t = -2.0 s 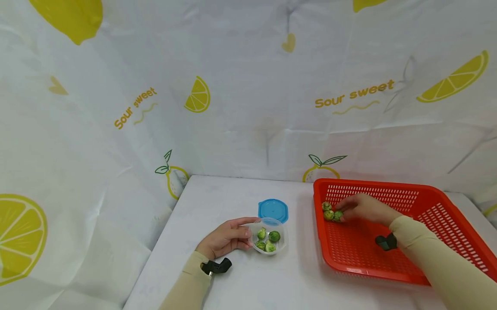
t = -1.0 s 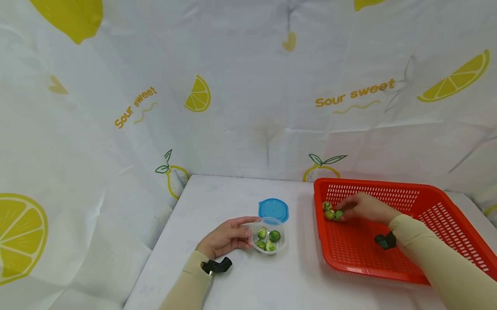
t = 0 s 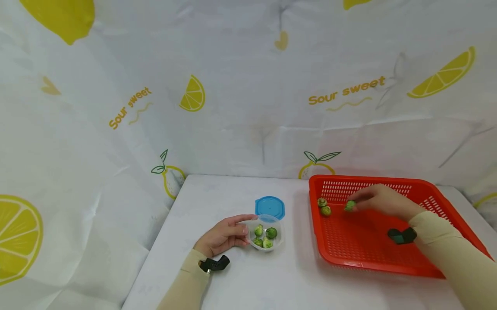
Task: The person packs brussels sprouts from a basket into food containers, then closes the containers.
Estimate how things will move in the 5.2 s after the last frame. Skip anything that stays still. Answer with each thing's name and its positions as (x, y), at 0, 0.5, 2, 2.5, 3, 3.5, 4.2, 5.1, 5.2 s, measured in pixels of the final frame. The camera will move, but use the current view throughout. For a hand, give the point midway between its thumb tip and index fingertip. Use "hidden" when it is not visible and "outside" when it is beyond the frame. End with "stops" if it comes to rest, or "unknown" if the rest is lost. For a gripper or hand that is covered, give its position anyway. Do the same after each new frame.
green brussels sprout: (350, 206) (356, 202) (287, 210) (266, 223) (260, 228) (256, 233) stops
right hand: (357, 206) (362, 203) (292, 210) (272, 221) (265, 229) (264, 231) (274, 225) (332, 205) (334, 205)

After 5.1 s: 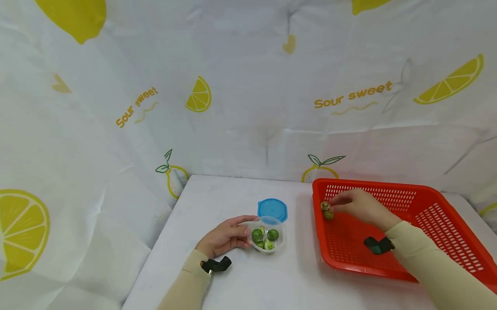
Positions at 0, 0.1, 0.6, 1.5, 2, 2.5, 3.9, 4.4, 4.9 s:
yellow-green brussels sprout: (328, 214) (328, 214) (328, 214) (328, 214) (330, 214) (342, 208) (331, 212) (300, 213) (276, 221)
right hand: (336, 209) (338, 209) (338, 213) (336, 215) (338, 216) (349, 210) (338, 212) (307, 212) (282, 222)

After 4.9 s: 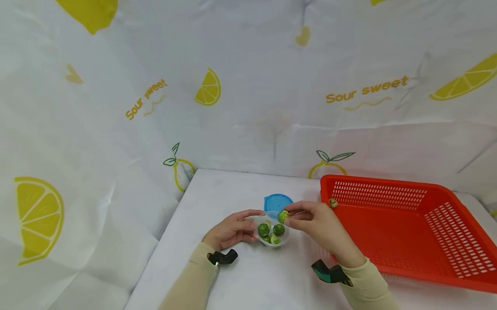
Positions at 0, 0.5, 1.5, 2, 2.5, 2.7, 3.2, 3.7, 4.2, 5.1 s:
yellow-green brussels sprout: (284, 217) (274, 228) (270, 237) stops
pale green brussels sprout: (333, 202) (333, 202) (333, 202) (333, 202) (333, 202) (333, 202) (333, 202) (333, 202) (333, 203) (353, 198)
right hand: (291, 218) (280, 229) (278, 236) (277, 235) (306, 212) (328, 199) (343, 200) (338, 203) (339, 203) (360, 197)

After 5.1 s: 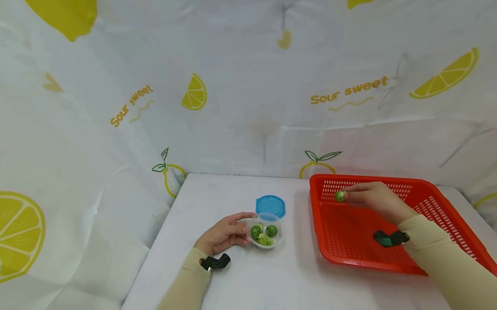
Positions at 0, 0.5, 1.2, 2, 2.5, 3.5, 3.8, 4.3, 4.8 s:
pale green brussels sprout: (341, 196) (345, 198) (298, 202) (264, 221) stops
left hand: (257, 223) (258, 223) (257, 223) (257, 222) (257, 223) (254, 219) (249, 210) (256, 197) (259, 201)
right hand: (348, 195) (352, 196) (307, 201) (273, 217) (274, 222) (287, 205) (294, 206) (290, 205) (287, 205)

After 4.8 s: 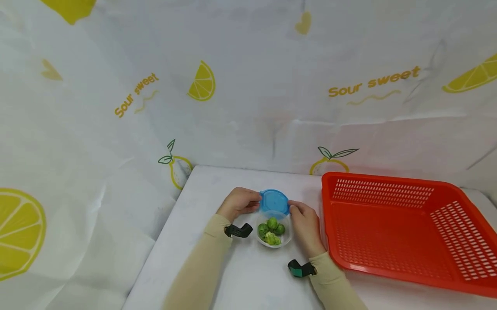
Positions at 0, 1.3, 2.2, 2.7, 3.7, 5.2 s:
blue container lid: (274, 203) (272, 217) (272, 226) stops
left hand: (267, 199) (260, 210) (263, 217) (263, 218) stops
right hand: (297, 204) (298, 217) (297, 224) stops

